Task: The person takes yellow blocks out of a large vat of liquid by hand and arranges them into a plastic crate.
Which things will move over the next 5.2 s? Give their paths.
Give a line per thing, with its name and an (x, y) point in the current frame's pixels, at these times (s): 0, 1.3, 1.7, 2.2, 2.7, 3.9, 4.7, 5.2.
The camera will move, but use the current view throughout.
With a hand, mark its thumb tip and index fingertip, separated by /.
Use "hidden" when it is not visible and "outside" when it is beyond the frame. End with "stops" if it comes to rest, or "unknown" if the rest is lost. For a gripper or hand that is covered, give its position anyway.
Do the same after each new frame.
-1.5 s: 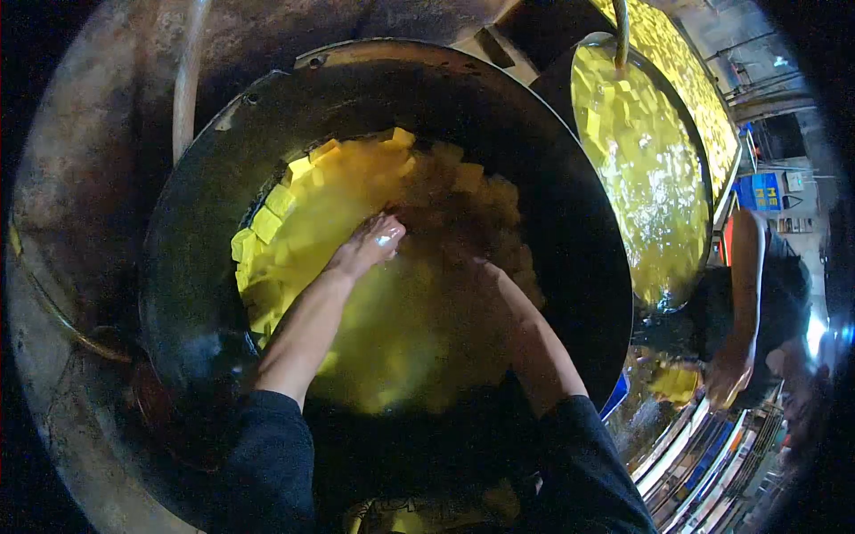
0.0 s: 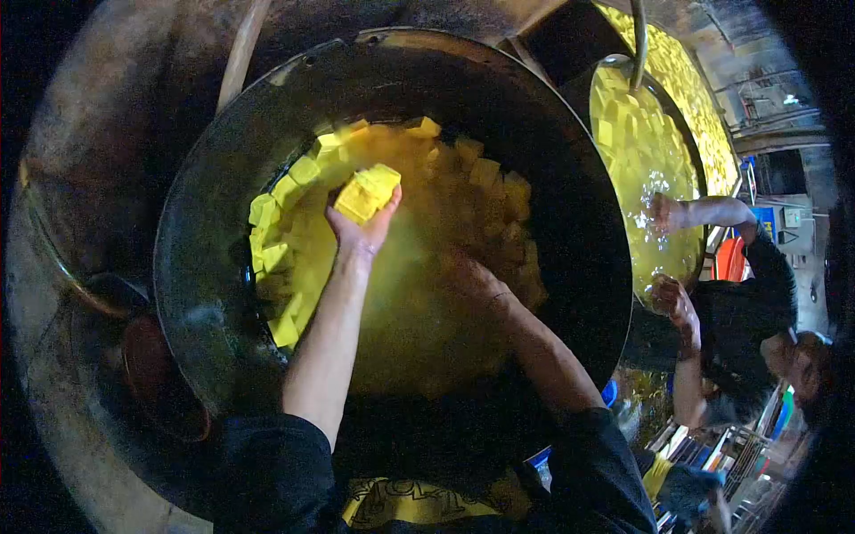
stack of yellow blocks: (366, 194) (385, 216) (503, 256) (592, 460) (528, 444) hidden hidden hidden
stack of yellow blocks: hidden hidden hidden hidden hidden hidden (335, 240) (379, 222)
left hand: (336, 190)/(360, 168) (352, 204)/(380, 189) (495, 200)/(519, 189) (600, 427)/(588, 426) (657, 424)/(654, 406) (350, 285)/(354, 267) (336, 226)/(344, 219) (363, 199)/(379, 200)
right hand: (448, 263)/(446, 247) (407, 226)/(403, 203) (506, 281)/(551, 189) (599, 463)/(593, 442) (519, 422)/(538, 430) (450, 294)/(433, 287) (393, 208)/(392, 203) (403, 227)/(400, 205)

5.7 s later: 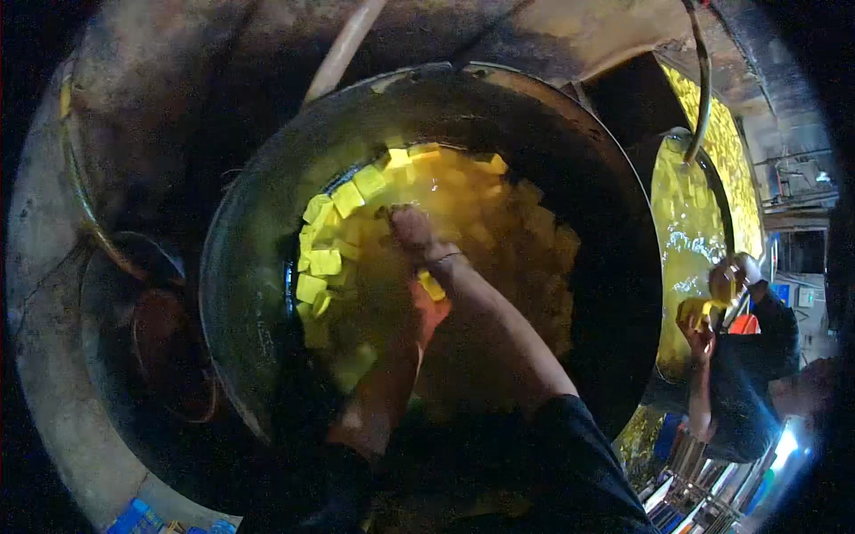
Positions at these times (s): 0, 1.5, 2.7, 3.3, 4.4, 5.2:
stack of yellow blocks: (430, 286) (524, 299) (510, 441) hidden hidden hidden
stack of yellow blocks: hidden hidden hidden hidden (411, 245) (431, 280)
left hand: (411, 261)/(434, 254) (502, 262)/(526, 264) (615, 395)/(606, 339) (383, 360)/(388, 351) (415, 233)/(421, 229) (414, 266)/(435, 263)
right hand: (388, 235)/(391, 221) (540, 309)/(575, 271) (496, 430)/(508, 418) (513, 374)/(529, 346) (469, 245)/(468, 231) (382, 219)/(387, 199)

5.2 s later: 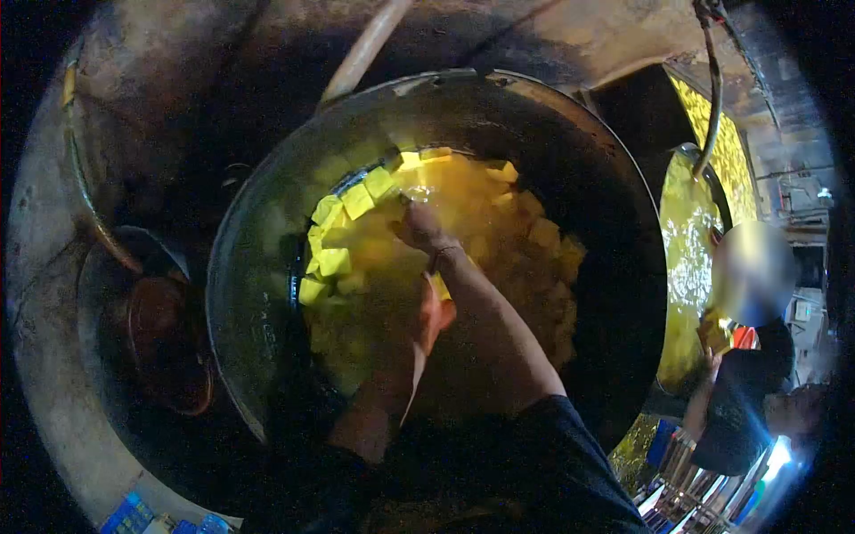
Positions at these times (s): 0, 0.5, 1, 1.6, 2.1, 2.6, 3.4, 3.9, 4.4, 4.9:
stack of yellow blocks: (438, 286) (447, 273) (458, 258) (579, 327) (583, 494) (519, 439) hidden hidden hidden hidden
stack of yellow blocks: hidden hidden hidden hidden hidden hidden hidden hidden (400, 242) (450, 258)
left hand: (422, 272)/(443, 269) (433, 291)/(449, 291) (475, 271)/(469, 252) (590, 309)/(586, 284) (626, 480)/(660, 448) (637, 461)/(671, 422) (365, 351)/(369, 344) (378, 277)/(368, 258) (411, 252)/(405, 229) (430, 229)/(439, 226)
right hand: (391, 222)/(397, 202) (376, 241)/(377, 228) (477, 271)/(476, 247) (568, 361)/(602, 292) (591, 504)/(589, 482) (508, 428)/(521, 424) (445, 335)/(447, 320) (460, 254)/(463, 246) (442, 241)/(449, 224) (460, 262)/(465, 246)

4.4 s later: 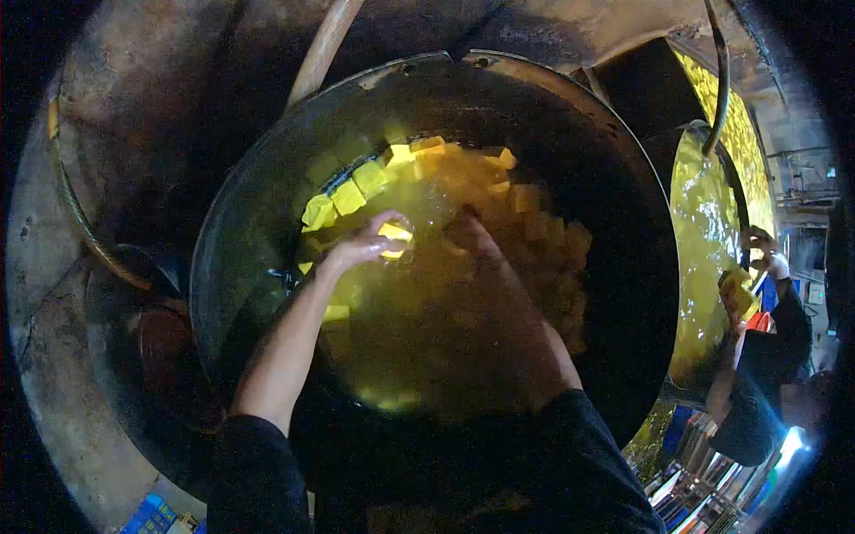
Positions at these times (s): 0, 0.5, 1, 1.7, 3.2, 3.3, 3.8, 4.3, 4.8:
stack of yellow blocks: (394, 239) (446, 253) (412, 219) (377, 209) (566, 321) (628, 388) (581, 490) (559, 469) hidden
left hand: (405, 249)/(399, 224) (424, 223)/(434, 220) (379, 217)/(408, 198) (344, 202)/(369, 185) (578, 290)/(583, 268) (654, 354)/(654, 337) (596, 476)/(593, 478) (582, 522)/(601, 511) (555, 476)/(564, 459)
right hand: (441, 233)/(448, 215) (455, 257)/(461, 240) (455, 319)/(464, 301) (430, 262)/(432, 254) (556, 344)/(642, 268) (623, 434)/(658, 334) (586, 492)/(580, 480) (555, 462)/(567, 467) (611, 425)/(641, 410)

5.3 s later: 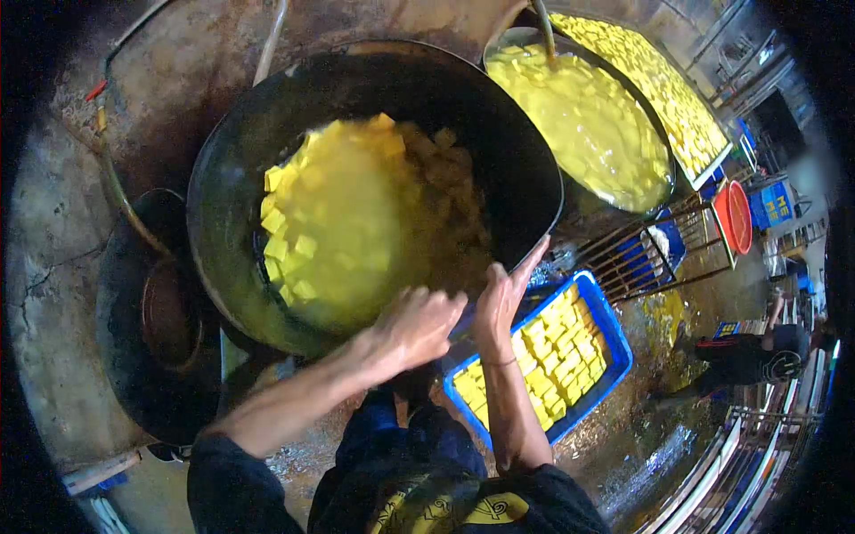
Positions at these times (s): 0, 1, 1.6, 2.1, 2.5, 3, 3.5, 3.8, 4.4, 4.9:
handful of yellow blocks: hidden hidden hidden (410, 147) (582, 376) (516, 422) (511, 421) hidden hidden hidden
handful of yellow blocks: hidden hidden hidden hidden (443, 196) (489, 397) (492, 396) hidden hidden hidden
left hand: (439, 329)/(452, 303) (360, 243)/(364, 218) (345, 210)/(346, 205) (332, 224)/(330, 223) (439, 216)/(461, 200) (492, 407)/(493, 390) (475, 385)/(486, 378) (541, 378)/(551, 372) (338, 270)/(351, 256) (355, 265)/(358, 245)
right hand: (496, 267)/(547, 237) (418, 186)/(413, 169) (383, 216)/(387, 203) (434, 129)/(410, 146) (595, 390)/(586, 369) (516, 420)/(510, 413) (516, 432)/(530, 430) (558, 379)/(581, 368) (403, 244)/(406, 232) (401, 231)/(404, 224)

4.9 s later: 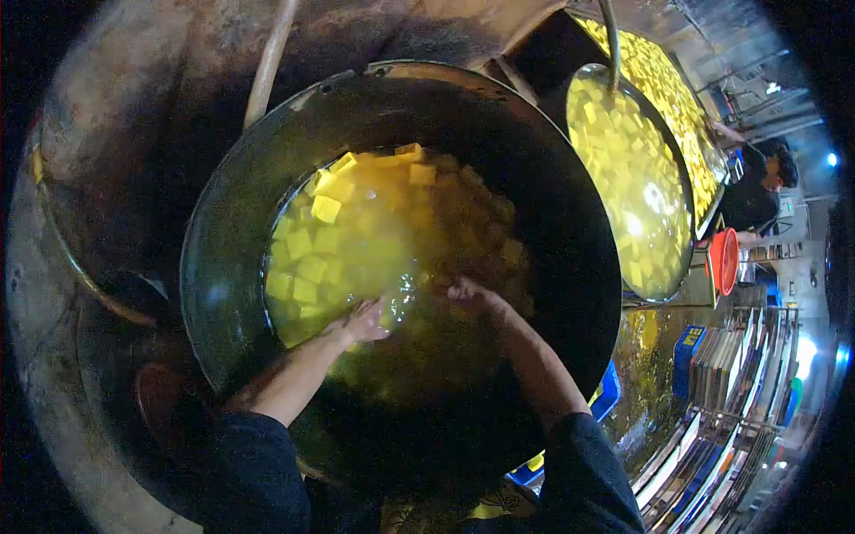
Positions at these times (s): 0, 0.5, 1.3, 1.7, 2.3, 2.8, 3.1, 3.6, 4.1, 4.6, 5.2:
handful of yellow blocks: hidden (659, 418) (540, 442) hidden hidden hidden hidden hidden hidden hidden hidden
handful of yellow blocks: hidden (419, 299) (521, 425) hidden hidden hidden hidden hidden hidden hidden hidden
handful of yellow blocks: hidden hidden hidden hidden hidden hidden hidden (623, 373) (584, 429) (560, 410) hidden
handful of yellow blocks: hidden hidden hidden hidden hidden hidden hidden (505, 344) (560, 417) (536, 402) hidden
left hand: (383, 330)/(380, 301) (432, 307)/(427, 280) (522, 433)/(522, 415) (547, 445)/(559, 434) (385, 361)/(391, 326) (375, 360)/(388, 340) (380, 351)/(393, 336) (521, 357)/(515, 344) (565, 427)/(556, 416) (534, 410)/(533, 396) (525, 432)/(532, 416)
right hand: (438, 300)/(437, 286) (666, 429)/(646, 392) (538, 439)/(543, 428) (565, 423)/(574, 416) (435, 322)/(436, 296) (412, 336)/(413, 315) (417, 330)/(414, 311) (620, 396)/(598, 362) (591, 433)/(583, 416) (557, 412)/(566, 399) (429, 313)/(431, 303)

